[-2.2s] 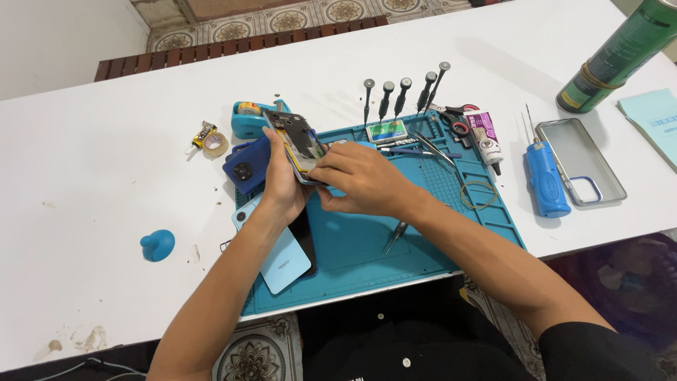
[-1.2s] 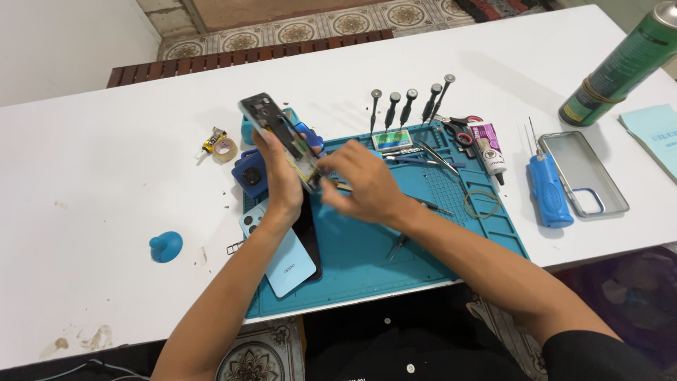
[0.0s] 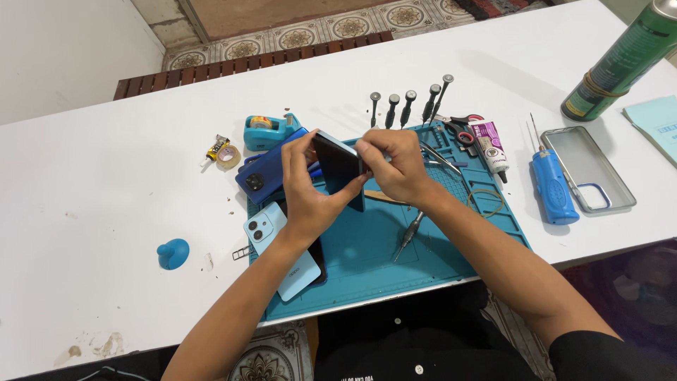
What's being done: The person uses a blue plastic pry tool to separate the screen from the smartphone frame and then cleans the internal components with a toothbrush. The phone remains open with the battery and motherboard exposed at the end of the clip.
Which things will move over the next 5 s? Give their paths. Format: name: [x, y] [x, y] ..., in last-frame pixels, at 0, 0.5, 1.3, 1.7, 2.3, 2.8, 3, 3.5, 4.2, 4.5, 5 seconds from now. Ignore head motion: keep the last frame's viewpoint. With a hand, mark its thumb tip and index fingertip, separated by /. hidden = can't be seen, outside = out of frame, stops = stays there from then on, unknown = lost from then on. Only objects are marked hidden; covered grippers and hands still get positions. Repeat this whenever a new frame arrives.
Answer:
opened smartphone with black screen: [341, 171] [341, 171] [340, 170] [338, 171] [338, 173] [336, 169] [336, 167] [333, 166] [332, 164] [320, 173] [313, 178]
hollow phone mid-frame: [338, 144] [341, 145] [336, 141] [329, 143] [328, 144] [328, 136] [328, 135] [328, 131] [322, 129] [306, 140] [316, 166]
clear plastic pry pick: hidden [364, 119] [338, 155] [345, 146] [334, 164] [345, 140] [353, 131] [352, 130] hidden hidden hidden
left hand: [365, 178]/[316, 132] [368, 177]/[316, 142] [347, 160]/[326, 149] [347, 161]/[323, 152] [343, 163]/[321, 153] [340, 157]/[318, 147] [338, 157]/[317, 146] [320, 152]/[315, 142] [312, 147]/[310, 140] [298, 144]/[293, 137] [302, 148]/[294, 144]
right hand: [359, 144]/[361, 164] [362, 118]/[370, 111] [348, 155]/[341, 148] [358, 145]/[349, 136] [349, 164]/[333, 160] [360, 143]/[349, 134] [357, 134]/[355, 126] [357, 130]/[355, 122] [350, 134]/[350, 123] [335, 156]/[330, 149] [337, 163]/[324, 137]

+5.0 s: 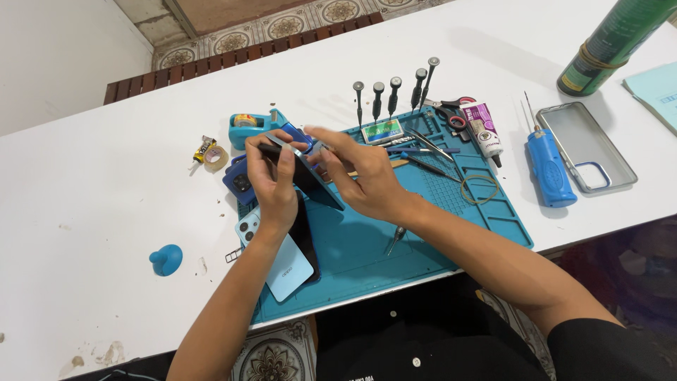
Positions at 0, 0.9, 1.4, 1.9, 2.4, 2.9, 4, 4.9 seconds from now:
opened smartphone with black screen: [303, 175] [308, 171] [307, 174] [301, 174] [285, 168] [292, 171] [304, 184] [297, 175]
hollow phone mid-frame: [305, 162] [306, 152] [308, 156] [304, 167] [289, 161] [295, 166] [322, 155] [299, 161]
clear plastic pry pick: hidden [342, 158] [339, 169] [336, 166] [331, 182] [334, 171] [336, 132] [332, 136]
left hand: [288, 144]/[281, 140] [317, 159]/[298, 154] [311, 161]/[292, 154] [276, 142]/[275, 144] [245, 125]/[258, 130] [258, 132]/[260, 141] [300, 160]/[288, 153] [271, 145]/[268, 145]
right hand: [325, 158]/[309, 132] [328, 174]/[322, 158] [325, 179]/[316, 156] [330, 175]/[318, 160] [317, 193]/[310, 181] [319, 177]/[312, 167] [317, 189]/[315, 116] [319, 187]/[311, 150]

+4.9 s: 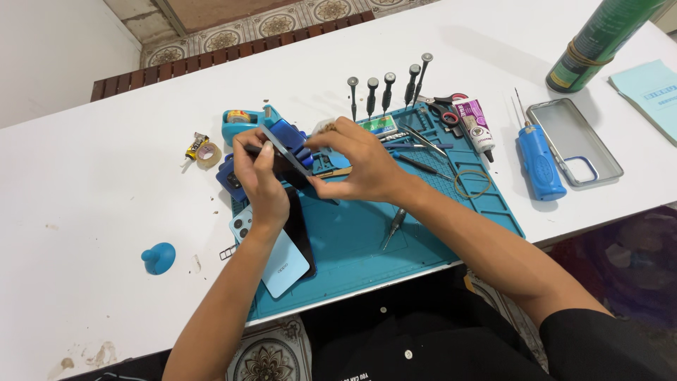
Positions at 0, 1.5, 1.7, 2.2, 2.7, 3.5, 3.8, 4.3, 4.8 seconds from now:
hollow phone mid-frame: [293, 157] [292, 144] [297, 147] [296, 146] [295, 142] [290, 137] [298, 145] stops
clear plastic pry pick: [326, 132] [328, 152] [326, 143] [333, 153] [319, 150] [314, 160] [317, 145] [318, 148] [311, 150]
left hand: [265, 141]/[262, 141] [270, 132]/[268, 138] [269, 125]/[268, 129] [260, 125]/[262, 132] [261, 126]/[262, 132] [258, 123]/[259, 130] [261, 125]/[262, 132] stops
right hand: [314, 183]/[306, 146] [315, 171]/[310, 161] [323, 150]/[312, 123] [319, 150]/[337, 145] [308, 160]/[310, 150] [310, 177]/[296, 147] [310, 159]/[310, 126] [315, 156]/[306, 136] [312, 163]/[309, 152]

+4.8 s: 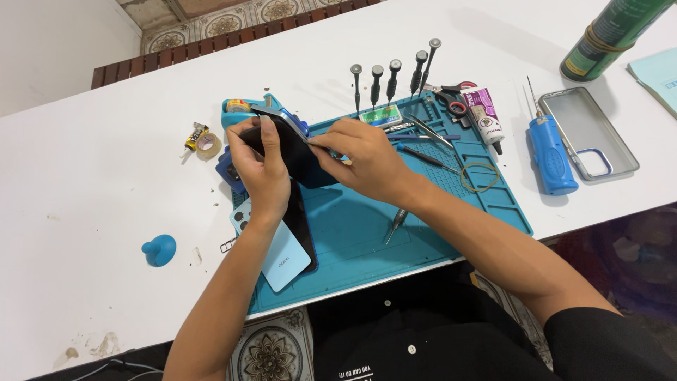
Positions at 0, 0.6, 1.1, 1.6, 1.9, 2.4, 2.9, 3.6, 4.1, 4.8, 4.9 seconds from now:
opened smartphone with black screen: [293, 153] [288, 149] [284, 148] [281, 146] [282, 147] [277, 146] [278, 143] [265, 147] [241, 143] [256, 175] [257, 178]
hollow phone mid-frame: [298, 130] [298, 133] [295, 133] [293, 131] [295, 132] [291, 128] [292, 125] [279, 127] [267, 118] [289, 144] [291, 144]
left hand: [265, 118]/[263, 124] [253, 114]/[257, 124] [243, 111]/[251, 123] [241, 108]/[248, 121] [244, 109]/[250, 123] [256, 112]/[236, 121] [270, 115]/[241, 122] [251, 116]/[221, 120] [202, 110]/[192, 112] [183, 126]/[240, 118] [184, 129]/[249, 119]
right hand: [314, 155]/[310, 143] [317, 155]/[313, 146] [322, 156]/[318, 149] [332, 161]/[332, 158] [333, 161]/[337, 160] [323, 155]/[334, 154] [336, 156]/[335, 150] [321, 160]/[334, 165] [319, 170]/[333, 173] [324, 170]/[345, 168] [318, 170]/[343, 169]

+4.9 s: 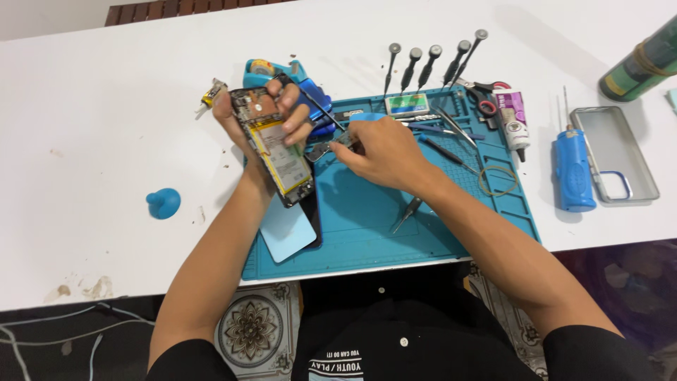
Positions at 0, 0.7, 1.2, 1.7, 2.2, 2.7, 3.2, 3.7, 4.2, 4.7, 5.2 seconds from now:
opened smartphone with black screen: [272, 146] [281, 158] [232, 139] [217, 134] [253, 144] [301, 159] [312, 155] [321, 159] [334, 156] [337, 158] [330, 161]
hollow phone mid-frame: [313, 116] [300, 107] [299, 118] [289, 214] [292, 224] stops
wooden toothbrush: [338, 147] [338, 147] [338, 147] [338, 147] [338, 147] [351, 146] [354, 144] [329, 127] [356, 97] [340, 120] [333, 125]
left hand: [204, 82]/[273, 83] [233, 91]/[294, 104] [159, 66]/[245, 42] [150, 58]/[212, 17] [198, 63]/[261, 45] [271, 102]/[299, 80] [266, 85]/[323, 92] [280, 92]/[327, 92] [303, 85]/[343, 87] [299, 88]/[351, 91] [286, 86]/[347, 95]
right hand: [333, 149]/[357, 151] [345, 123]/[359, 136] [329, 133]/[338, 136] [321, 225]/[349, 225] [347, 144]/[359, 142] [371, 147]/[375, 145] [367, 146]/[369, 145] [342, 130]/[368, 143] [383, 98]/[401, 112] [368, 118]/[393, 132] [357, 127]/[384, 133]

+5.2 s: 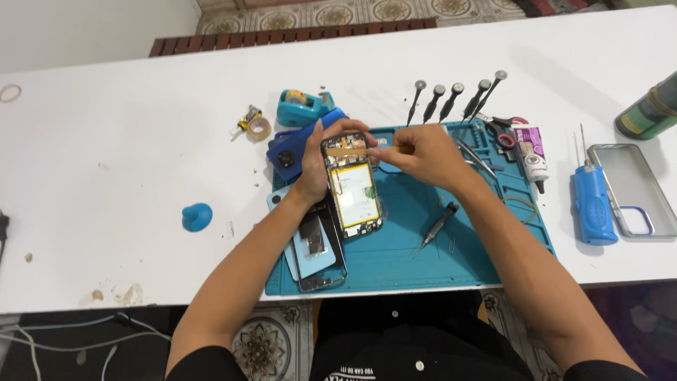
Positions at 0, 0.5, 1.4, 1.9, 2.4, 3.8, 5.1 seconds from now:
wooden toothbrush: [358, 151] [364, 148] [363, 158] [364, 153] [364, 158] [368, 165] [379, 158]
right hand: [378, 154]/[404, 161] [370, 146]/[391, 163] [366, 153]/[386, 157] [367, 152]/[390, 161] [359, 156]/[383, 161] [361, 163]/[384, 163] [374, 155]/[400, 152]

